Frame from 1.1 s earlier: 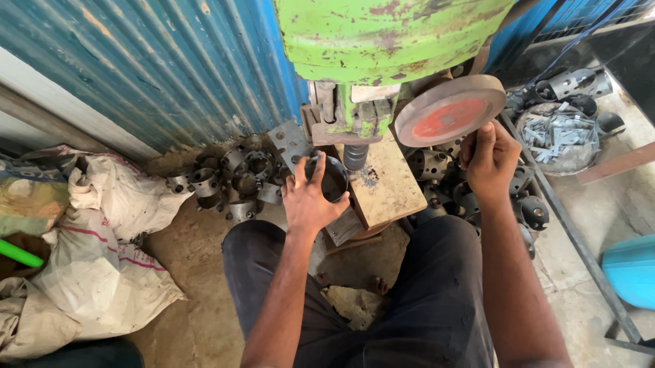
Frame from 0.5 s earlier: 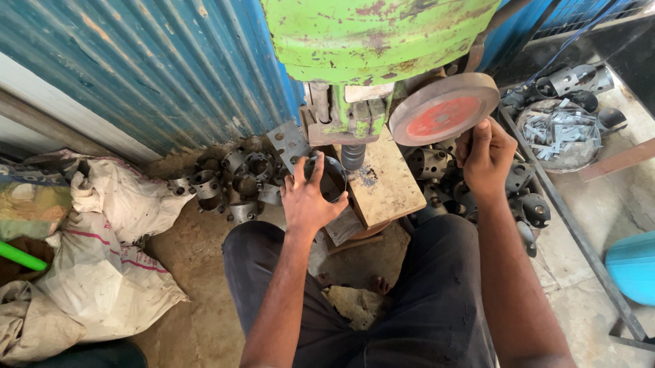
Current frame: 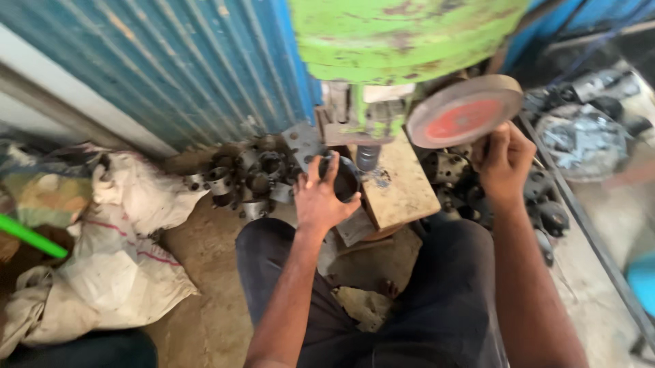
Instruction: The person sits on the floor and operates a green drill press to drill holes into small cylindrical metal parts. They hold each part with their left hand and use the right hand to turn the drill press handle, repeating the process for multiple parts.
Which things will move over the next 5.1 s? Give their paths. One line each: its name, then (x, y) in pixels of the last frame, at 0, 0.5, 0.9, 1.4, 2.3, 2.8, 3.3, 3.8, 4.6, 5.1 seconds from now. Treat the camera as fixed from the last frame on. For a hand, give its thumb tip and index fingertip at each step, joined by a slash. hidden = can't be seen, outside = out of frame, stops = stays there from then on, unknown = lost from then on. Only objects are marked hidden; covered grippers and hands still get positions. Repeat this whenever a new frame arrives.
left hand: (354, 196)/(332, 153) (354, 197)/(332, 151) (351, 217)/(348, 158) (354, 200)/(343, 157) (352, 193)/(332, 153) (353, 192)/(334, 152) (353, 193)/(334, 152) stops
right hand: (499, 121)/(475, 140) (534, 144)/(539, 115) (646, 28)/(607, 34) outside/(594, 9) (512, 122)/(499, 107) (513, 126)/(495, 120) (489, 131)/(481, 127) (490, 130)/(483, 124) (489, 129)/(481, 120) (488, 130)/(480, 119)

